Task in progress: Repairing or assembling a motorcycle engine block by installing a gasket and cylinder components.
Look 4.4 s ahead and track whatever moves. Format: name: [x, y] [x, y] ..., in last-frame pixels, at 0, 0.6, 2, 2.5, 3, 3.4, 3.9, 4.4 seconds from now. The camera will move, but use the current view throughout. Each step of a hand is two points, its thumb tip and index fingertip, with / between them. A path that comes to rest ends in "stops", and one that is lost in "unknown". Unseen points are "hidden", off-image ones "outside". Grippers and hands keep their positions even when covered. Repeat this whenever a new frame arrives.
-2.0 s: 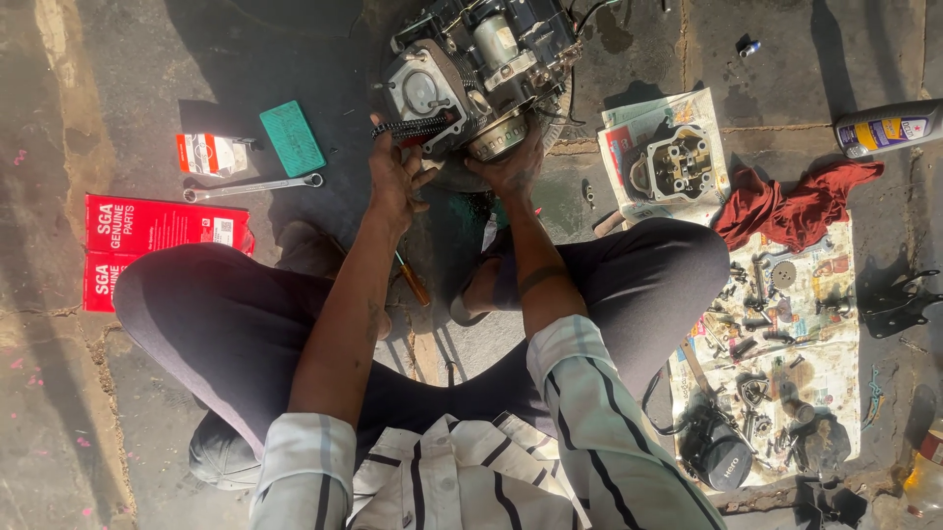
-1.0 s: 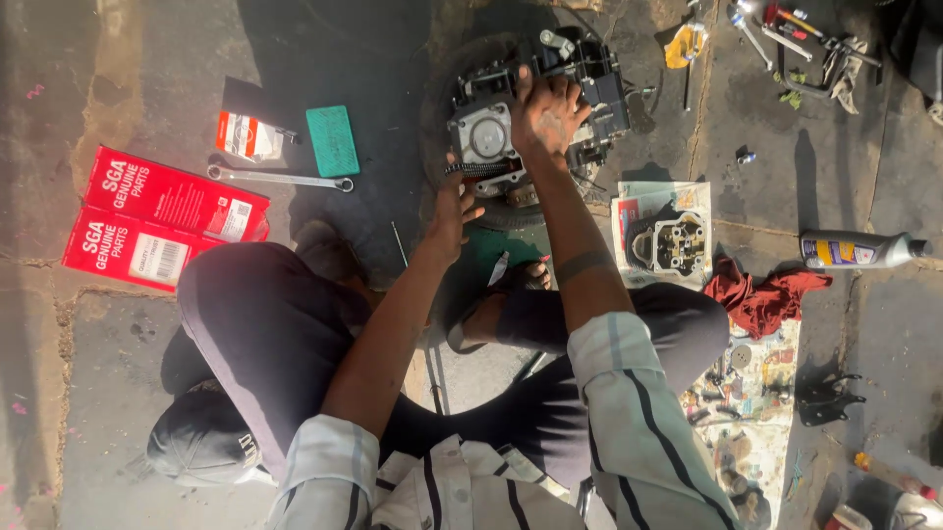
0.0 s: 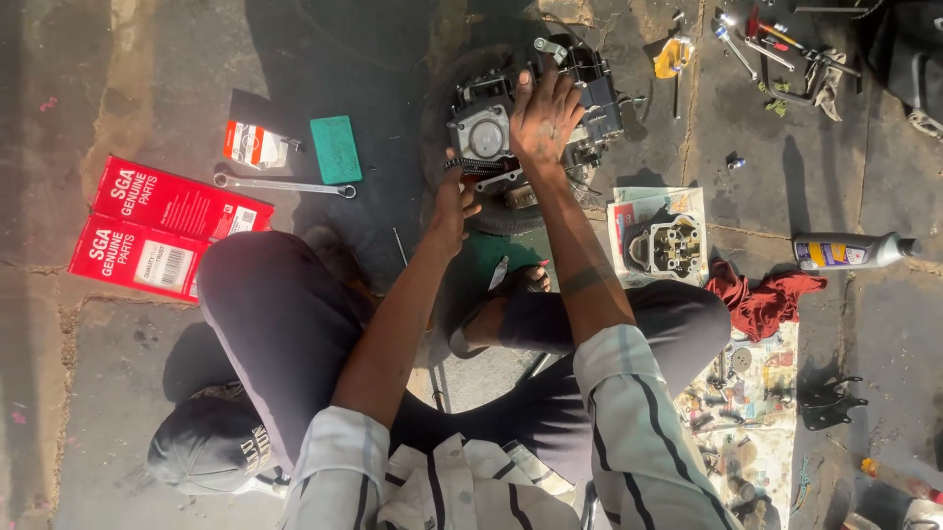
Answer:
motorcycle engine block: [530, 121] [538, 127] [574, 155] stops
metal cylinder head gasket: hidden hidden hidden hidden [633, 331] [694, 322] [891, 294] [530, 211]
black timing chain: [477, 163] [468, 165] [486, 195] [494, 198] [476, 187] [495, 198] hidden hidden
left hand: [455, 170]/[460, 178] [446, 170]/[460, 178] [458, 199]/[462, 189] [469, 214]/[471, 189] [469, 210]/[441, 200] [483, 207]/[466, 195] [517, 187]/[496, 187] [518, 213]/[504, 181]
right hand: [525, 78]/[551, 59] [555, 176]/[564, 159] [578, 232]/[586, 229] [884, 321]/[866, 300] [654, 335]/[651, 332] [658, 322]/[654, 311] [862, 320]/[892, 320] [540, 264]/[519, 243]

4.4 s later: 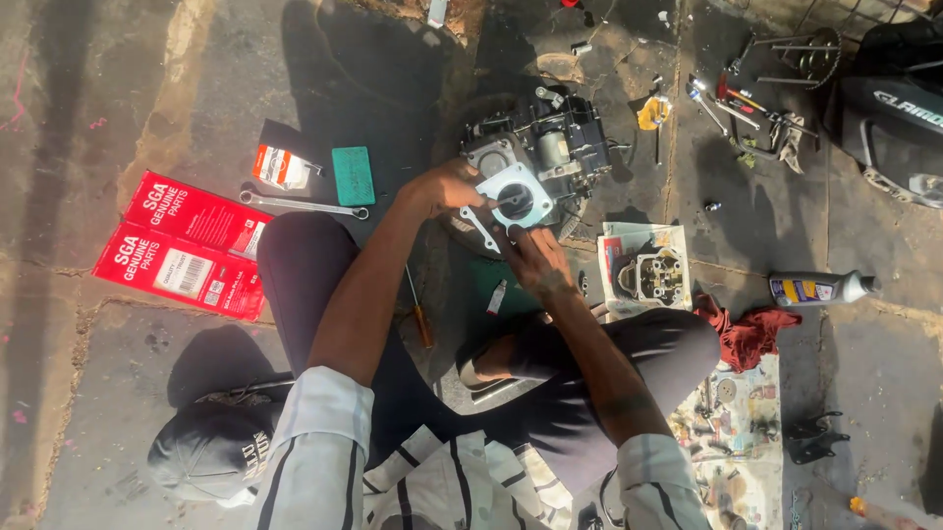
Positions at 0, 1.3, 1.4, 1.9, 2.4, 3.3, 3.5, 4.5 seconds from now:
metal cylinder head gasket: [505, 205] [517, 157] [514, 152] [495, 177] [488, 194] [522, 150] [529, 141] [533, 138]
left hand: [495, 209]/[481, 184] [495, 162]/[477, 196] [485, 144]/[473, 179] [486, 173]/[483, 185] [495, 179]/[485, 187] [488, 189]/[481, 147] [501, 180]/[482, 154] [491, 173]/[485, 139]
right hand: [514, 256]/[495, 233] [531, 156]/[531, 125] [528, 158]/[531, 133] [523, 174]/[526, 148] [511, 186]/[513, 177] [551, 150]/[555, 139] [558, 145]/[564, 134] [566, 139]/[570, 126]

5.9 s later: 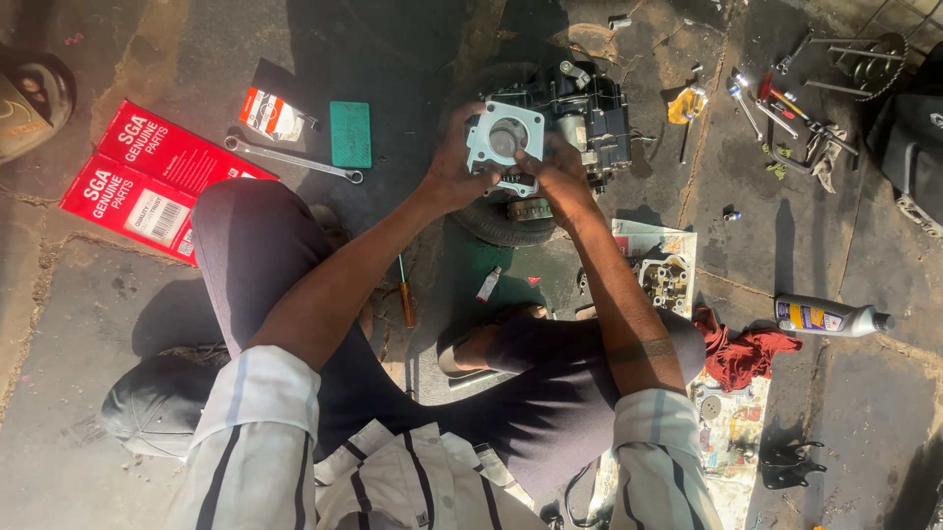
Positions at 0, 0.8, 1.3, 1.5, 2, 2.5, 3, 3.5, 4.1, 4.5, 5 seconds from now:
metal cylinder head gasket: [505, 144] [512, 139] [507, 140] [509, 138] [494, 137] [496, 142] [491, 131] [492, 149] [495, 150] [491, 156] [488, 163]
black timing chain: hidden hidden [493, 165] [500, 166] hidden hidden hidden hidden [478, 163] [470, 189] [484, 191]
left hand: [493, 173]/[480, 108] [503, 179]/[504, 164] [499, 181]/[494, 159] [504, 179]/[492, 158] [501, 169]/[484, 159] [498, 168]/[487, 155] [496, 164]/[493, 160] [492, 178]/[494, 151] [486, 172]/[482, 153] [464, 199]/[460, 186] [490, 190]/[460, 165]
right hand: [516, 154]/[522, 141] [520, 142]/[518, 142] [516, 145]/[516, 139] [516, 144]/[516, 137] [502, 144]/[504, 146] [508, 141]/[502, 148] [508, 145]/[503, 145] [509, 155]/[505, 147] [514, 154]/[512, 151] [509, 161]/[509, 155] [508, 165]/[510, 162]

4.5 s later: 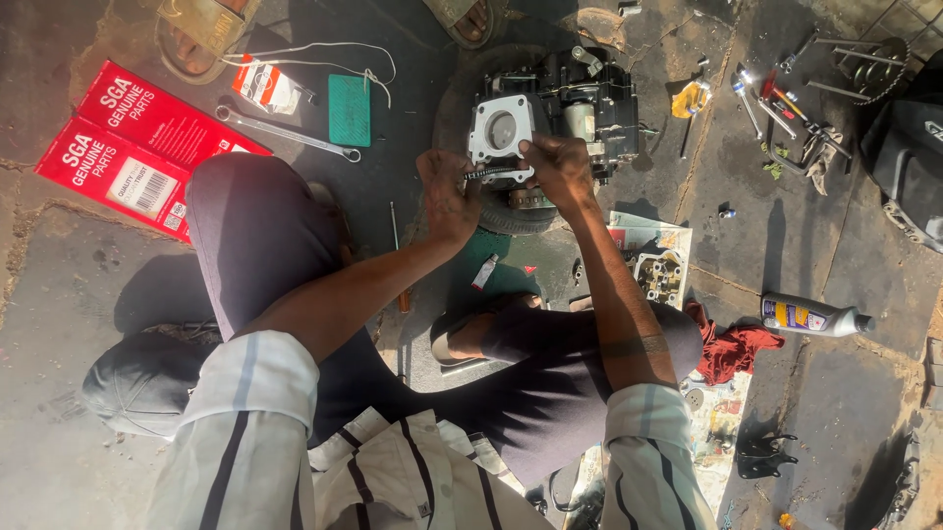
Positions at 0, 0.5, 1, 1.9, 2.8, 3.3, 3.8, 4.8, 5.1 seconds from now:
black timing chain: [479, 172] [493, 174] [495, 165] [508, 156] [516, 159] [513, 157] stops
left hand: [472, 182]/[468, 168] [500, 174]/[470, 146] [503, 173]/[479, 143] [497, 156]/[487, 143] [503, 157]/[494, 173] stops
right hand: [521, 145]/[520, 138] [519, 148]/[520, 145] [524, 147]/[533, 111] [518, 183]/[525, 128] [514, 186]/[523, 152] [507, 184]/[516, 148] [508, 188]/[518, 147] [496, 190]/[508, 153] [502, 193]/[510, 155]

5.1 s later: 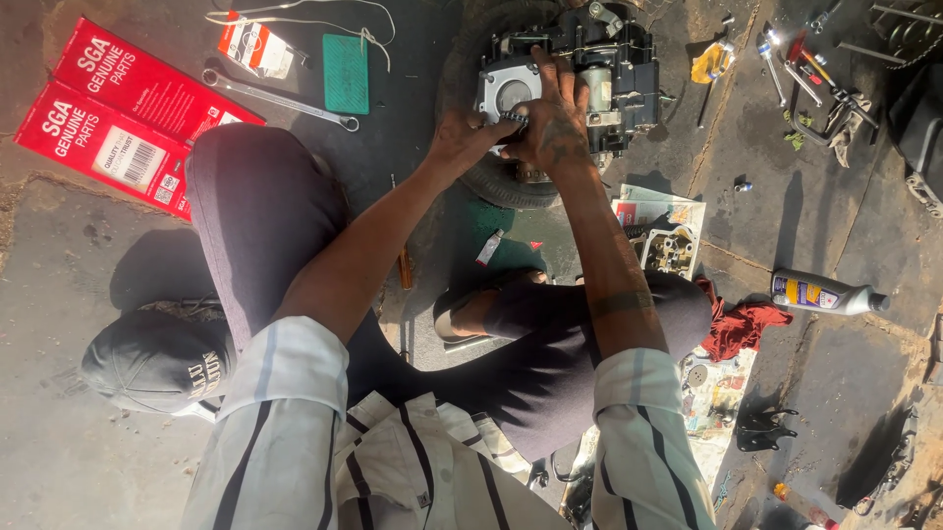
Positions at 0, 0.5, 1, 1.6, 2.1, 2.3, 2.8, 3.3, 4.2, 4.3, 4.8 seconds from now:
metal cylinder head gasket: [513, 106] [510, 106] [513, 107] [512, 108] [512, 110] [513, 109] [513, 107] [511, 104] [493, 84] stops
left hand: [512, 125]/[496, 135] [512, 125]/[495, 133] [513, 126]/[491, 130] [511, 127]/[496, 131] [508, 126]/[495, 136] [508, 126]/[494, 137] [507, 126]/[491, 133] [509, 127]/[493, 127] [502, 116]/[497, 115] [502, 118]/[494, 109] [464, 109]/[454, 76]
right hand: [505, 159]/[515, 118] [513, 156]/[524, 94] [522, 153]/[530, 93] [534, 131]/[539, 88] [540, 133]/[539, 96] [541, 133]/[540, 98] [545, 127]/[547, 97] [539, 123]/[544, 98] [532, 103]/[522, 90] [526, 98]/[517, 89] [528, 88]/[517, 84]

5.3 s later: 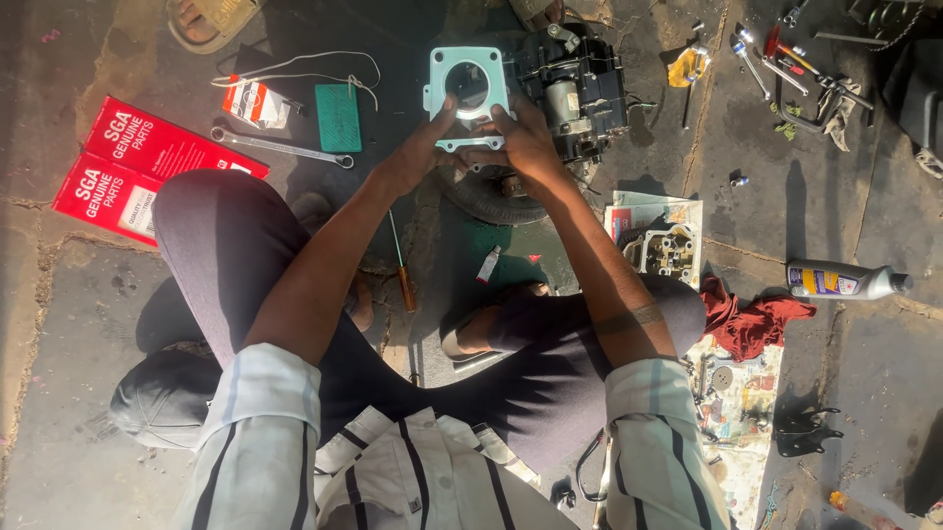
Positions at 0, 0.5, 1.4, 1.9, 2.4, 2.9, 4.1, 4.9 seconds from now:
metal cylinder head gasket: [467, 99] [462, 115] [489, 115] [479, 118] [478, 120] [478, 123] [483, 133] [483, 130]
left hand: [443, 96]/[470, 105] [454, 98]/[470, 124] [467, 151]/[446, 116] [460, 148]/[462, 136] [450, 145]/[451, 131] [449, 154]/[452, 138] [451, 146]/[445, 141] [456, 142]/[447, 138]
right hand: [496, 105]/[486, 103] [479, 146]/[479, 135] [515, 117]/[514, 108] [498, 120]/[502, 108] [492, 125]/[496, 111] [487, 122]/[494, 99] [504, 153]/[501, 115] [486, 177]/[485, 144]

